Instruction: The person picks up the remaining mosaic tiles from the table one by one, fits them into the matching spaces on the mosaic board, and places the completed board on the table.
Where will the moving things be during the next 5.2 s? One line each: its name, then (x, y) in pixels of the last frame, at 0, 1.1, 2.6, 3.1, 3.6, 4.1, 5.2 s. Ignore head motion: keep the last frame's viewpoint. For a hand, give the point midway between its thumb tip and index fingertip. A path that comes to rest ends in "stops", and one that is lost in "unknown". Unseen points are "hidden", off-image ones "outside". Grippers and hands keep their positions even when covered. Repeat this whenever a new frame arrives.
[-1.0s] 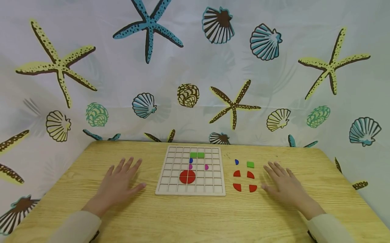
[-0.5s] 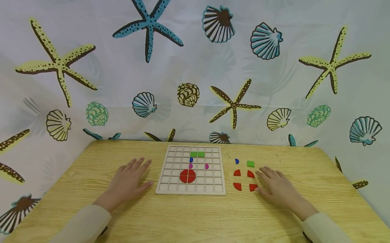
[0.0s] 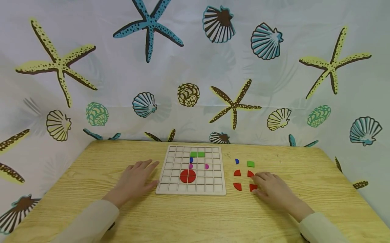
red quarter-circle tile: (252, 187) (252, 187) (247, 179) (236, 178) (223, 176) (213, 177) (209, 179)
left hand: (153, 166) (160, 169) stops
right hand: (236, 179) (236, 182) (231, 176) (220, 174) (209, 172) (199, 174) (196, 174)

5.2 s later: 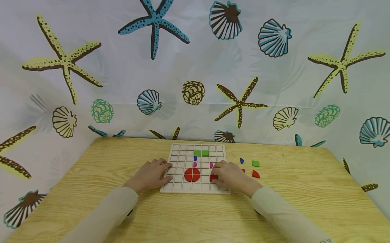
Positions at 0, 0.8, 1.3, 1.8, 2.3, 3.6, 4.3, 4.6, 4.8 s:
red quarter-circle tile: (242, 186) (242, 186) (242, 186) (242, 186) (242, 186) (240, 182) (225, 177) (218, 176) (214, 176)
right hand: (200, 173) (203, 171) (216, 172) (226, 177) (228, 180) (227, 178) (213, 173) (207, 172) (203, 172)

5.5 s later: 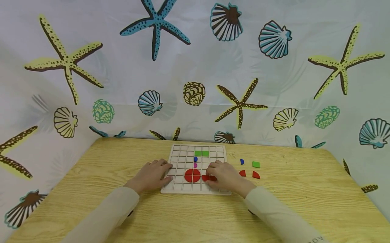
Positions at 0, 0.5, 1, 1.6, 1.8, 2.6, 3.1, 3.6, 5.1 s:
right hand: (195, 173) (195, 173) (195, 173) (196, 173) (197, 172) (216, 168) (226, 168) (228, 169) (223, 166)

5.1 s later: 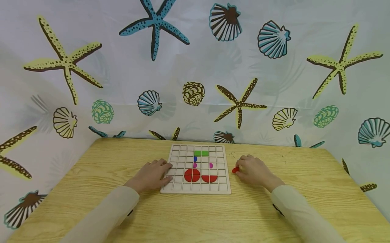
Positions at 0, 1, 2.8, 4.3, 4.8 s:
red quarter-circle tile: (236, 170) (212, 170) (205, 172) stops
right hand: (222, 166) (201, 166) (195, 166) (224, 166) (234, 167)

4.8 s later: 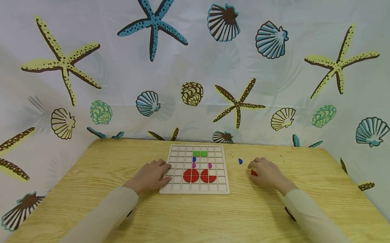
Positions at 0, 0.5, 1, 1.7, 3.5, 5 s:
red quarter-circle tile: (254, 173) (254, 173) (254, 173) (253, 172) (216, 172) (212, 171)
right hand: (233, 167) (236, 169) (237, 170) (236, 168) (202, 167) (199, 166)

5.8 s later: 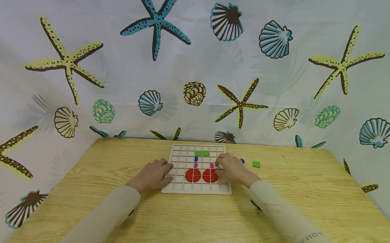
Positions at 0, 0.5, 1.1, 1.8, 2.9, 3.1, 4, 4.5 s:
small blue semicircle tile: (243, 161) (243, 161) (243, 161) (242, 161) (243, 160) (243, 161) (226, 159) (217, 158)
right hand: (204, 165) (216, 160) (227, 157) (228, 157) (228, 158) (227, 158) (212, 156) (204, 156)

